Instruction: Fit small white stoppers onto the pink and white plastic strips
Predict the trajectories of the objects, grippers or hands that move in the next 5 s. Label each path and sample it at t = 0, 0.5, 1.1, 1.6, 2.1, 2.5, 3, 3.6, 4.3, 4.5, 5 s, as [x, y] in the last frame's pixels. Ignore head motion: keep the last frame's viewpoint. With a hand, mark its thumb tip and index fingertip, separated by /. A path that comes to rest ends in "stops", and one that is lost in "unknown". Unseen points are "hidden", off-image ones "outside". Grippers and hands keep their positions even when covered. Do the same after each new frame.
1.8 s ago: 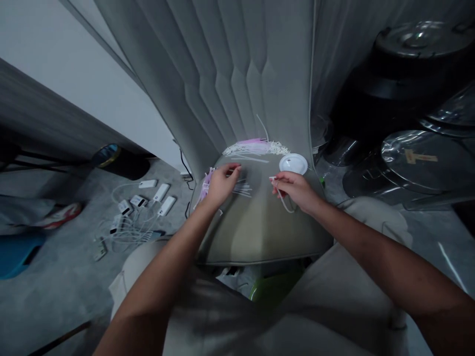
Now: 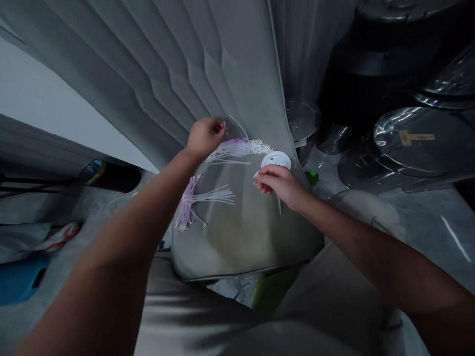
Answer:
white plastic strip: [278, 201] [282, 207] [279, 207] [250, 217] [188, 230] [213, 236] [188, 224] [189, 224] [190, 224] [216, 245] [190, 222]
pink plastic strip: [224, 128] [213, 168] [221, 196] [222, 214] [183, 224] [195, 217] hidden hidden hidden hidden hidden
left hand: [225, 130]/[225, 130] [218, 170]/[217, 172] [224, 192]/[228, 193] [222, 216]/[230, 211] [175, 231]/[189, 221] [189, 225]/[205, 218] [189, 230]/[202, 224] [190, 230]/[204, 223] [190, 230]/[205, 223] [191, 229]/[205, 224] [195, 226]/[205, 224]
right hand: [253, 177]/[257, 181] [254, 179]/[258, 186] [250, 179]/[257, 182] [234, 204]/[243, 204] [176, 223]/[188, 223] [189, 211]/[196, 215] [185, 220]/[192, 225] [187, 221]/[193, 225] [186, 220]/[195, 224] stops

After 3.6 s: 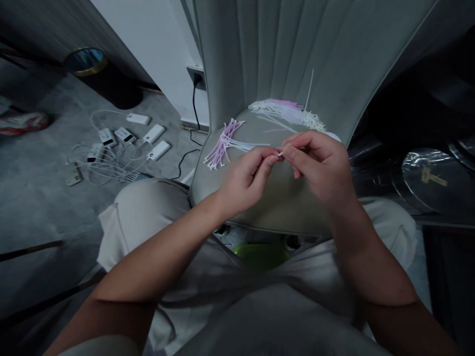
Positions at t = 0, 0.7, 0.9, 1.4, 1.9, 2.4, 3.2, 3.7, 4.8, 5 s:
white plastic strip: [281, 153] [279, 154] [300, 184] [277, 152] [278, 151] [279, 151] [298, 181] [298, 185] [279, 156] [278, 157]
left hand: [276, 160]/[280, 161] [277, 159]/[280, 162] [277, 160]/[281, 163] [278, 159]/[280, 163] [275, 161]/[278, 161] [276, 161]/[279, 156] [271, 159]/[273, 168] [274, 162]/[278, 167] stops

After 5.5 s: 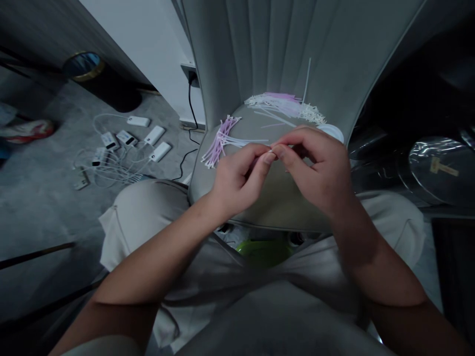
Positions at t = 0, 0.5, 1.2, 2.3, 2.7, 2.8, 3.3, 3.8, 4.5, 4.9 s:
white plastic strip: hidden hidden [274, 160] [294, 197] [304, 179] [296, 182] [294, 182] [293, 184] [288, 188] [294, 184]
left hand: [273, 157]/[276, 160] [278, 161]/[278, 166] [268, 168]/[270, 184] [271, 168]/[272, 187] [263, 160]/[268, 171] [262, 158]/[266, 170] [261, 155]/[266, 169] [258, 155]/[266, 168] stops
right hand: [276, 147]/[274, 155] [274, 150]/[289, 174] [273, 151]/[282, 182] [265, 161]/[279, 184] [297, 140]/[296, 180] [291, 149]/[289, 185] [295, 158]/[274, 171] [294, 161]/[268, 166] [289, 165]/[267, 176] [301, 159]/[273, 167]

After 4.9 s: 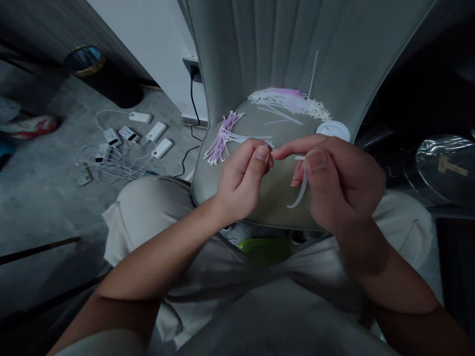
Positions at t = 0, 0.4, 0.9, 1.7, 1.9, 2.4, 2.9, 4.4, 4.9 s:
white plastic strip: [304, 182] [302, 185] [300, 186] [302, 183] [303, 185] [302, 185] [300, 187] [295, 187] [296, 191]
right hand: [312, 155]/[281, 163] [305, 156]/[277, 163] [300, 158]/[274, 168] [303, 158]/[276, 162] [304, 160]/[273, 161] [306, 162]/[277, 163] [301, 166]/[287, 181] [299, 170]/[286, 184] [298, 171]/[275, 171]

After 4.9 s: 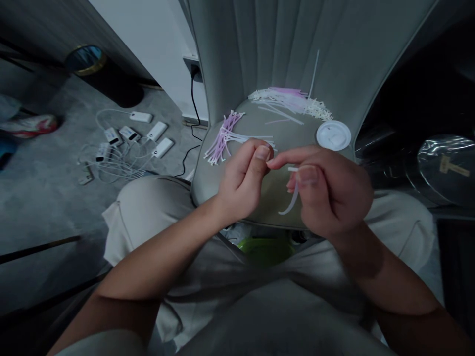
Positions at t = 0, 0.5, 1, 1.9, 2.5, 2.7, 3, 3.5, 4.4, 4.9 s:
white plastic strip: [296, 192] [296, 189] [294, 192] [296, 189] [292, 194] [297, 188] [305, 186] [301, 188] [303, 185] [302, 189]
left hand: [262, 150]/[271, 166] [265, 151]/[271, 166] [264, 149]/[269, 168] [265, 151]/[270, 169] [264, 147]/[270, 169] [266, 146]/[270, 170] [270, 141]/[269, 168] [277, 146]/[265, 170] stops
right hand: [298, 172]/[275, 171] [300, 170]/[281, 179] [296, 175]/[285, 187] [295, 175]/[287, 188] [292, 178]/[285, 190] [297, 172]/[284, 184] [307, 166]/[285, 170] [303, 167]/[292, 186] [304, 168]/[285, 177] [301, 172]/[281, 172]

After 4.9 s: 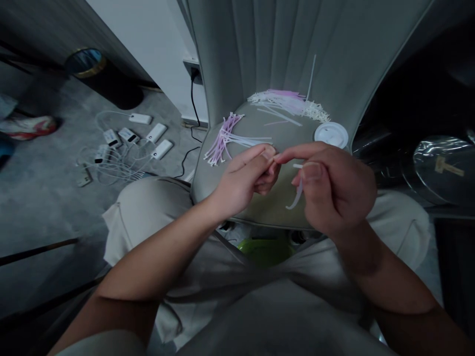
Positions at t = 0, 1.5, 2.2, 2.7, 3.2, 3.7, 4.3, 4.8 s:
white plastic strip: [300, 188] [329, 172] [326, 169] [313, 167] [323, 164] [325, 165] [306, 172] [295, 175]
pink plastic strip: hidden hidden hidden [256, 143] [287, 141] [287, 137] [279, 150] [273, 151]
left hand: [278, 149]/[267, 174] [282, 149]/[276, 173] [288, 156]/[289, 171] [270, 141]/[274, 134] [277, 143]/[281, 139] [288, 155]/[286, 150] [281, 157]/[286, 156] [272, 155]/[273, 158]
right hand: [298, 172]/[279, 172] [363, 89]/[335, 150] [349, 90]/[324, 147] [303, 126]/[298, 152] [311, 121]/[310, 152] [326, 112]/[316, 150] [303, 132]/[298, 157] [296, 143]/[285, 158]

